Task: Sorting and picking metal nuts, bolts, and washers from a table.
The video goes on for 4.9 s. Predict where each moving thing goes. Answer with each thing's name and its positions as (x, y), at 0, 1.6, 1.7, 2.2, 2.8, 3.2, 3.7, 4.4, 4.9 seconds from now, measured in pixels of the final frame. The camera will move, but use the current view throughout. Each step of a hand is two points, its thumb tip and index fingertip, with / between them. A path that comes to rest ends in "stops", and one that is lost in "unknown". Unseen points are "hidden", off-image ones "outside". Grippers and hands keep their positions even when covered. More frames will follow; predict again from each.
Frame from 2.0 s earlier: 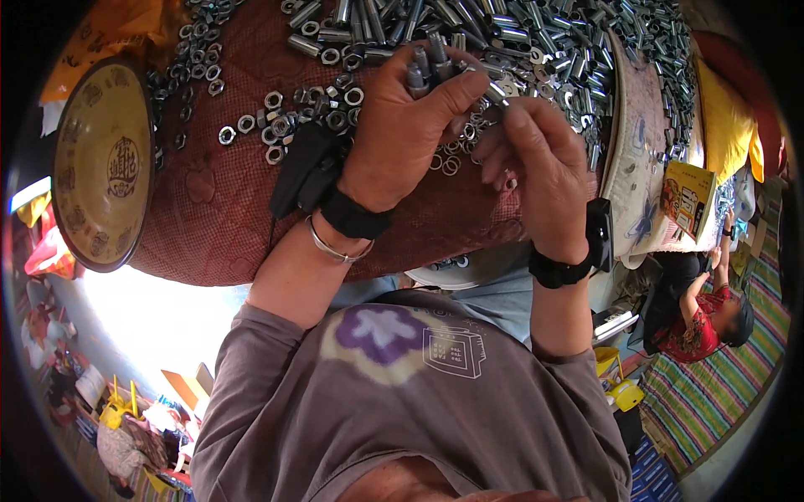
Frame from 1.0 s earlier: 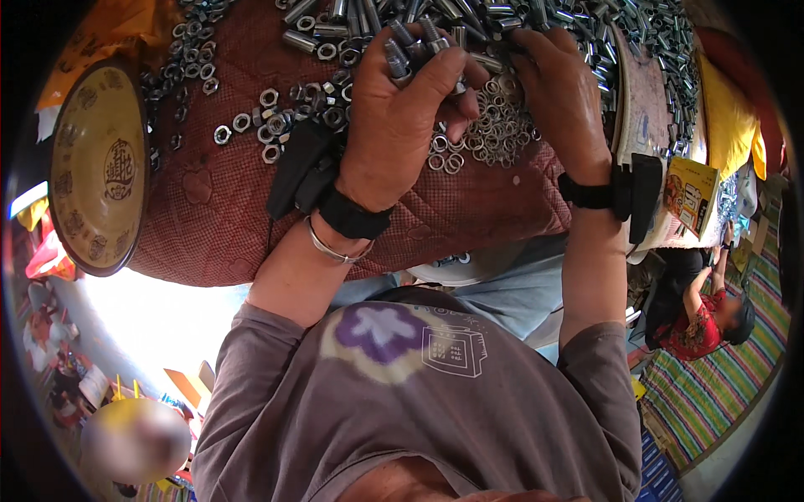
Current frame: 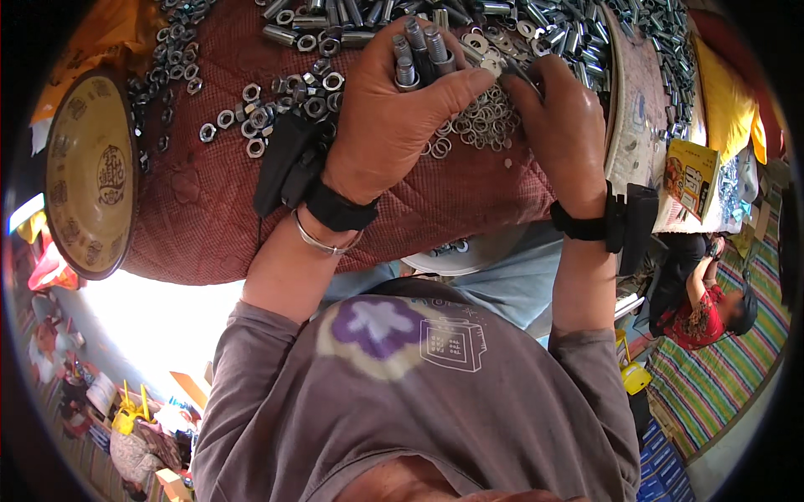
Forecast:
bunch of steel sleeve bolts: (421, 53) (431, 296) (431, 293) (456, 300) (474, 281) (454, 247) (438, 227) (433, 217) (439, 223)
steel bolt: (520, 73) (485, 313) (486, 312) (497, 312) (484, 274) (476, 253) (464, 221) (460, 212) (471, 219)
flat steel washer: hidden hidden hidden hidden hidden hidden hidden (548, 135) (482, 213)
left hand: (479, 80)/(463, 60) (466, 299)/(482, 297) (467, 296)/(482, 295) (489, 303)/(488, 307) (497, 293)/(504, 287) (471, 256)/(476, 248) (461, 242)/(457, 228) (457, 234)/(443, 218) (467, 242)/(456, 222)
right hand: (511, 83)/(535, 76) (491, 329)/(485, 320) (491, 329)/(486, 320) (493, 320)/(503, 306) (507, 287)/(496, 251) (498, 253)/(506, 216) (544, 140)/(554, 118) (535, 138)/(544, 129) (493, 222)/(491, 197)

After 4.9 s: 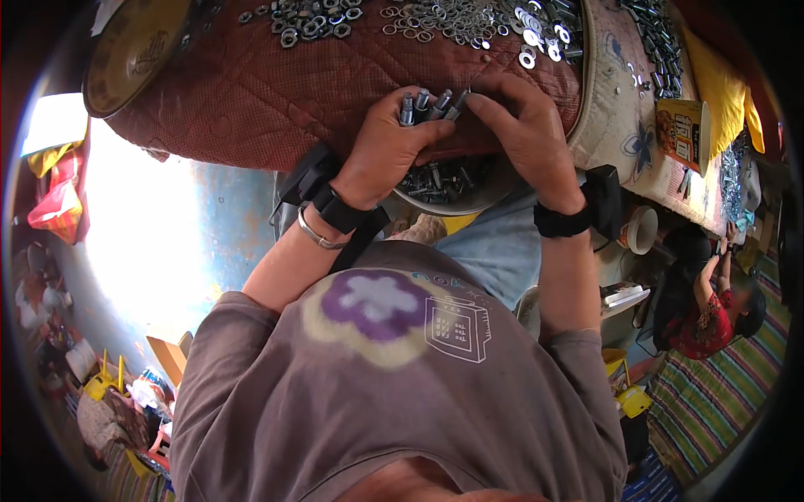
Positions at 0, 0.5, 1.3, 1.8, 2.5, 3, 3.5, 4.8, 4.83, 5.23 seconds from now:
bunch of steel sleeve bolts: (426, 109) (425, 108) (410, 103) (414, 103) (417, 107) (414, 115) (381, 113) (324, 104) (324, 104) (327, 110)
steel bolt: (456, 107) (454, 108) (441, 100) (443, 101) (446, 106) (436, 112) (401, 109) (350, 95) (349, 94) (354, 102)
flat steel washer: (466, 98) (454, 109) (441, 101) (444, 103) (446, 107) hidden hidden hidden hidden hidden
steel spring washer: hidden hidden hidden hidden (474, 85) (450, 105) (406, 103) hidden hidden hidden
steel hex nut: hidden hidden hidden hidden hidden hidden hidden (356, 28) (357, 28) (362, 85)
left hand: (452, 128)/(442, 112) (448, 129)/(437, 113) (437, 121)/(425, 105) (437, 122)/(426, 108) (440, 125)/(432, 111) (433, 132)/(424, 118) (407, 127)/(395, 117) (352, 115)/(343, 100) (351, 115)/(341, 100) (351, 125)/(341, 115)
right hand: (475, 101)/(475, 88) (482, 88)/(481, 76) (590, 89)/(598, 89) (478, 45)/(493, 42) (478, 92)/(478, 80) (450, 117)/(454, 110) (409, 109)/(425, 110) (353, 36)/(366, 21) (354, 37)/(368, 22) (368, 91)/(360, 76)

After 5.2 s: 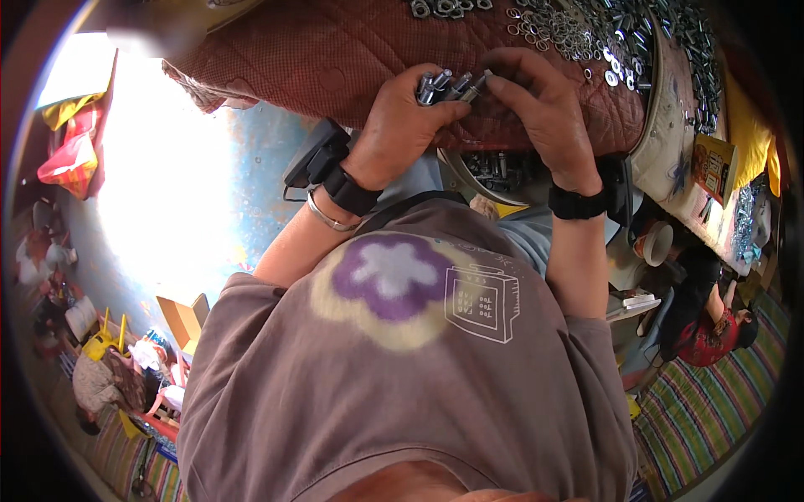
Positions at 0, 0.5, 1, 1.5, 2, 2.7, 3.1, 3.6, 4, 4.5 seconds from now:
bunch of steel sleeve bolts: (446, 88) (456, 110) (476, 121) (493, 125) (478, 126) (489, 126) (483, 122) (488, 124) (491, 124) (497, 119)
steel bolt: (475, 88) (478, 113) (504, 124) (519, 130) hidden hidden hidden hidden hidden hidden
steel hex nut: (487, 74) (487, 105) (513, 119) (528, 125) hidden hidden hidden hidden hidden hidden
left hand: (469, 109)/(458, 95) (471, 132)/(465, 114) (490, 145)/(482, 130) (509, 148)/(501, 133) (503, 138)/(499, 140) (505, 142)/(504, 136) (501, 136)/(499, 132) (506, 141)/(504, 135) (508, 140)/(506, 136) (512, 138)/(510, 131)
right hand: (494, 82)/(484, 65) (496, 107)/(498, 101) (549, 102)/(527, 80) (600, 157)/(572, 117) (587, 109)/(592, 96) (579, 74)/(584, 66) (584, 84)/(587, 75) (597, 85)/(605, 78) (593, 88)/(597, 77) (541, 123)/(537, 104)

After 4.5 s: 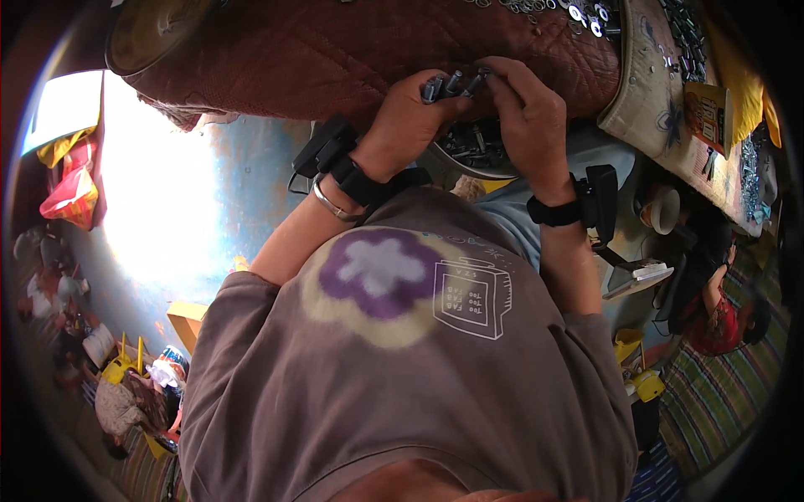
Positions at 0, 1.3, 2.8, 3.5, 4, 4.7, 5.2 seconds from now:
bunch of steel sleeve bolts: (448, 87) (437, 86) (429, 80) (399, 65) (405, 66) (430, 92) (437, 99)
flat steel washer: (484, 70) (457, 89) (450, 79) (422, 60) (429, 62) hidden hidden
steel hex nut: hidden hidden hidden hidden (440, 49) (455, 86) (460, 95)
left hand: (467, 103)/(466, 97) (459, 98)/(454, 101) (454, 94)/(453, 85) (424, 73)/(419, 65) (426, 79)/(419, 68) (437, 105)/(438, 101) (451, 115)/(446, 106)
right hand: (495, 80)/(487, 62) (532, 28)/(538, 20) (471, 77)/(464, 66) outside (448, 54)/(448, 39) (467, 83)/(474, 81) (472, 99)/(470, 91)

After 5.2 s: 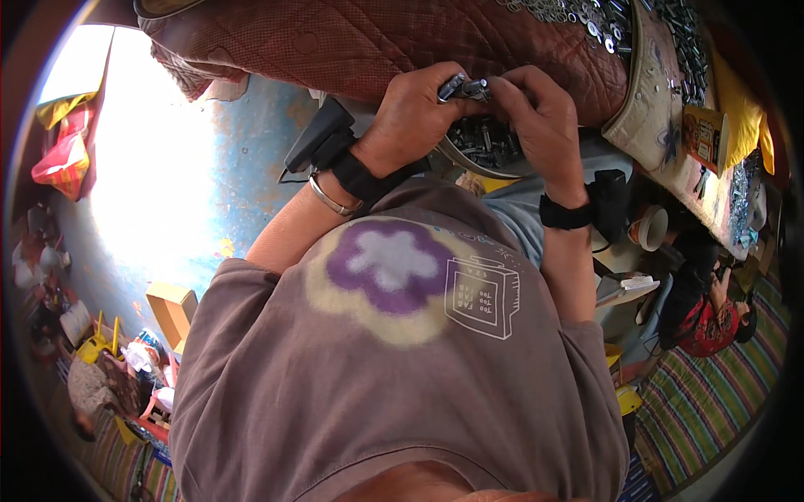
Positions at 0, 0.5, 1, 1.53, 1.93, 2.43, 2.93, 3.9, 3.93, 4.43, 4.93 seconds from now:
bunch of steel sleeve bolts: (461, 89) (465, 91) (463, 88) (466, 93) (470, 97) (474, 100) (480, 102) (485, 101) (482, 99) (467, 103) (481, 112)
steel hex nut: (485, 88) (492, 90) (497, 89) (490, 92) (494, 97) (497, 100) (504, 105) (507, 98) (504, 96) hidden hidden
left hand: (473, 106)/(469, 97) (478, 107)/(474, 102) (485, 108)/(478, 100) (481, 110)/(474, 104) (481, 115)/(477, 108) (483, 115)/(481, 107) (487, 117)/(484, 108) (494, 118)/(491, 114) (493, 116)/(490, 113) (485, 115)/(487, 108) (505, 124)/(501, 121)
right hand: (497, 92)/(495, 86) (502, 93)/(498, 81) (508, 90)/(509, 80) (502, 97)/(500, 84) (505, 97)/(504, 93) (507, 92)/(505, 96) (517, 96)/(513, 102) (572, 156)/(572, 126) (569, 158)/(572, 132) (549, 167)/(546, 154) (555, 161)/(552, 150)

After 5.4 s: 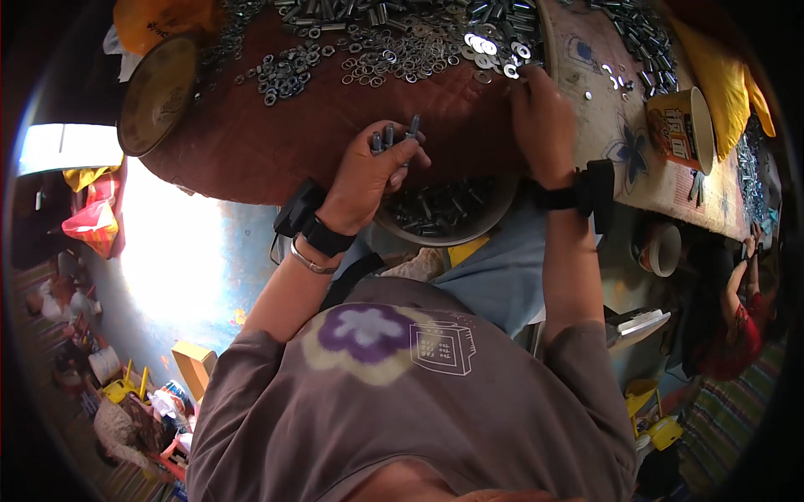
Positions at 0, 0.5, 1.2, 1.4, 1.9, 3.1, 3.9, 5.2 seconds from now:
bunch of steel sleeve bolts: (393, 138) (407, 117) (377, 115) (371, 116) (375, 118) (322, 125) (328, 129) (349, 141)
flat steel washer: hidden hidden (402, 106) (397, 106) (400, 108) (339, 111) (348, 114) (373, 130)
steel hex nut: hidden hidden hidden hidden hidden hidden (354, 95) (378, 118)
left hand: (415, 142)/(417, 139) (428, 123)/(428, 115) (406, 125)/(397, 115) (400, 122)/(389, 114) (403, 124)/(396, 115) (341, 122)/(337, 117) (350, 132)/(347, 122) (374, 151)/(369, 141)
right hand: (518, 85)/(522, 81) (476, 82)/(479, 68) (421, 82)/(422, 73) (415, 83)/(419, 74) (412, 99)/(409, 88) (344, 72)/(327, 59) (360, 96)/(356, 85) (413, 161)/(402, 109)

